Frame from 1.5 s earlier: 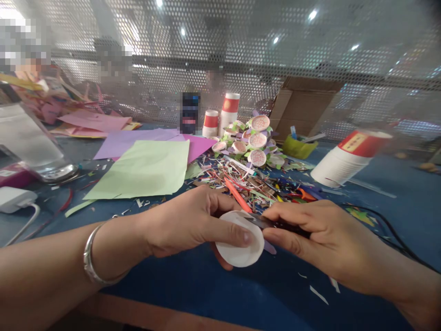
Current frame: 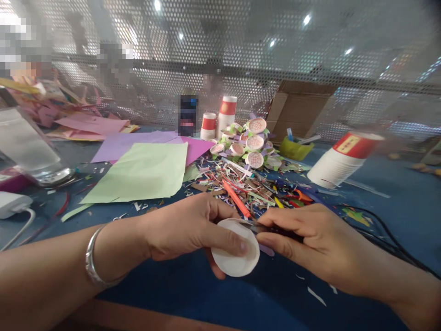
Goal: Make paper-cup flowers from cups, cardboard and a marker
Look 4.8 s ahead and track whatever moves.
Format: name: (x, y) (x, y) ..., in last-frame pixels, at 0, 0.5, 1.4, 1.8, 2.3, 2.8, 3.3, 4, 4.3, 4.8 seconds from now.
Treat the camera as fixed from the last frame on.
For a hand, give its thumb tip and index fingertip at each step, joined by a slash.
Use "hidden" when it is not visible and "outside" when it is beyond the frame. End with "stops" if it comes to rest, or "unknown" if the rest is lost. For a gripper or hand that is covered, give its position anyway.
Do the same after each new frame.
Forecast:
white paper cup base: (236, 248) (233, 248) (233, 253) (233, 250) (234, 249) (237, 258) (231, 257) (234, 236) (233, 237) (225, 217)
small metal snips: (262, 229) (261, 230) (264, 233) (269, 218) (268, 228) (271, 233) (263, 239) (262, 220) (260, 223) (279, 189)
left hand: (274, 258)/(250, 255) (272, 261)/(243, 254) (264, 261)/(248, 264) (266, 261)/(249, 260) (266, 243)/(250, 242) (277, 246)/(255, 252) (255, 253)/(257, 252) (253, 226)/(242, 222) (251, 228)/(242, 220) (242, 194)/(230, 201)
right hand: (255, 238)/(257, 247) (254, 242)/(254, 249) (256, 239)/(259, 253) (257, 227)/(256, 232) (248, 235)/(252, 239) (252, 249)/(259, 248) (254, 257)/(259, 253) (245, 227)/(255, 236) (246, 234)/(251, 239) (259, 192)/(268, 208)

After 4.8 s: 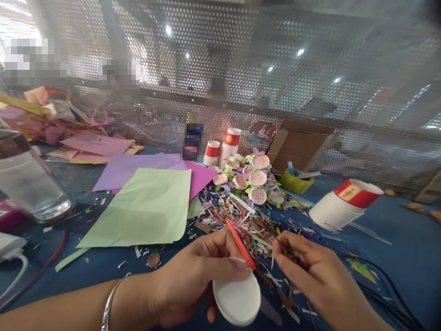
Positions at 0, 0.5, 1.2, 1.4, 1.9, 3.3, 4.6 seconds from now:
white paper cup base: (237, 294) (241, 272) (240, 270) (245, 282) (242, 305) (241, 271) (249, 266)
small metal snips: (289, 252) (277, 254) (276, 256) (273, 262) (266, 274) (268, 258) (277, 257)
left hand: (255, 268)/(240, 266) (255, 266)/(245, 253) (254, 261)/(245, 252) (260, 274)/(248, 259) (260, 293)/(250, 291) (252, 267)/(240, 255) (268, 309)/(254, 244)
right hand: (268, 253)/(277, 271) (261, 253)/(264, 268) (256, 253)/(257, 265) (253, 259)/(252, 269) (248, 283)/(253, 291) (248, 259)/(248, 260) (252, 255)/(252, 255)

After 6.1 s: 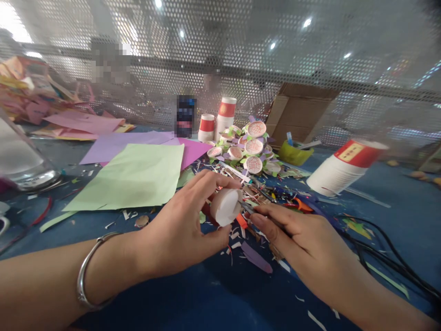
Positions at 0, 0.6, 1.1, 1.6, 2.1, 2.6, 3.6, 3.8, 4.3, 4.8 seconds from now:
white paper cup base: (226, 207) (225, 207) (227, 214) (227, 216) (227, 221) (226, 226) (232, 234) (232, 236) (231, 242) (228, 221)
small metal snips: (259, 213) (260, 217) (261, 217) (260, 219) (259, 221) (263, 228) (266, 217) (266, 217) (265, 214) (262, 207)
left hand: (227, 225)/(239, 194) (235, 234)/(238, 193) (226, 238)/(243, 197) (225, 242)/(243, 203) (224, 244)/(245, 214) (231, 253)/(243, 217) (257, 238)/(238, 221) (255, 242)/(238, 220) (248, 251)/(240, 226) (247, 222)/(230, 203)
right hand: (251, 215)/(247, 230) (255, 220)/(264, 246) (256, 221)/(265, 242) (256, 222)/(259, 243) (256, 227)/(261, 250) (261, 232)/(281, 266) (243, 233)/(250, 235) (242, 237)/(251, 236) (246, 243)/(257, 242) (252, 220)/(251, 228)

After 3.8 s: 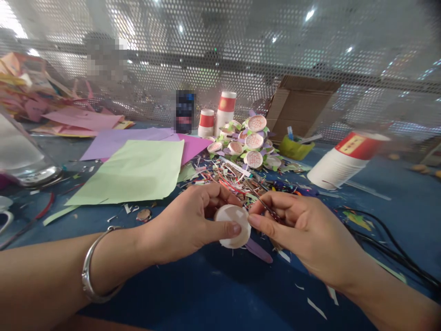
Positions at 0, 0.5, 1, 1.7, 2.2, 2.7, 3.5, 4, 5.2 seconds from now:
white paper cup base: (232, 226) (232, 232) (228, 212) (230, 217) (232, 222) (232, 225) (228, 213) (232, 220) (232, 216)
small metal snips: (267, 207) (265, 204) (262, 198) (257, 213) (258, 218) (259, 216) (259, 210) (258, 213) (262, 210)
left hand: (255, 232)/(239, 212) (248, 240)/(241, 217) (247, 211)/(230, 194) (248, 214)/(226, 199) (249, 220)/(227, 206) (253, 219)/(228, 207) (240, 206)/(228, 197) (248, 211)/(230, 204) (244, 211)/(231, 202)
right hand: (242, 227)/(251, 226) (246, 233)/(257, 232) (252, 210)/(252, 219) (247, 216)/(266, 238) (249, 224)/(270, 246) (249, 222)/(271, 246) (251, 218)/(259, 232) (251, 219)/(257, 233) (255, 217)/(273, 238)

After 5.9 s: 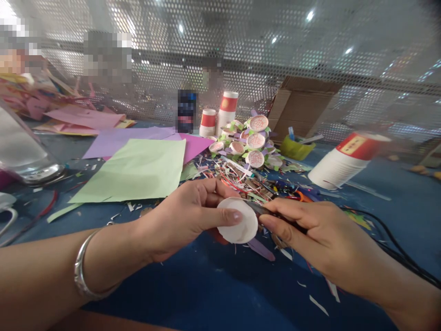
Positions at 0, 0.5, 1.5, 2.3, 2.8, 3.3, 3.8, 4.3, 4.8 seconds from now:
white paper cup base: (237, 220) (224, 204) (225, 210) (228, 217) (232, 227) (239, 227) (229, 207) (235, 212) (236, 216)
small metal snips: (265, 211) (262, 208) (259, 216) (267, 203) (265, 207) (273, 202) (265, 198) (265, 205) (265, 209)
left hand: (256, 215)/(239, 207) (232, 207)/(235, 192) (221, 214)/(240, 204) (238, 212)/(232, 204) (246, 222)/(241, 213) (250, 221)/(250, 216) (239, 200)/(233, 190) (243, 204)/(235, 197) (242, 209)/(238, 203)
right hand: (258, 216)/(266, 237) (257, 215)/(263, 230) (253, 223)/(262, 242) (249, 210)/(249, 216) (247, 214)/(249, 221) (253, 211)/(254, 216) (254, 205)/(263, 220) (252, 209)/(266, 233) (251, 213)/(267, 236)

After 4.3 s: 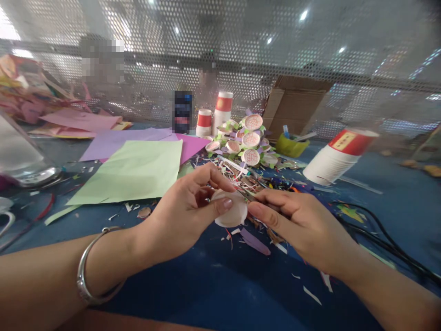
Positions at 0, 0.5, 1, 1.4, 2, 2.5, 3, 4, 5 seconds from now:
white paper cup base: (229, 208) (230, 212) (231, 216) (228, 215) (228, 213) (231, 213) (225, 203) (234, 202) (239, 205)
small metal snips: (258, 200) (258, 205) (257, 207) (257, 207) (253, 208) (260, 201) (259, 194) (262, 197) (265, 200)
left hand: (236, 201)/(229, 194) (236, 205)/(232, 200) (240, 208)/(228, 199) (243, 206)/(225, 195) (241, 199)/(225, 194) (246, 198)/(235, 193) (234, 183)/(226, 191) (248, 219)/(241, 182) (234, 175)/(243, 182)
right hand: (245, 204)/(260, 227) (244, 208)/(261, 231) (245, 211)/(264, 234) (243, 209)/(267, 232) (240, 208)/(262, 233) (244, 198)/(266, 224) (248, 193)/(251, 212) (242, 202)/(246, 212) (250, 203)/(257, 215)

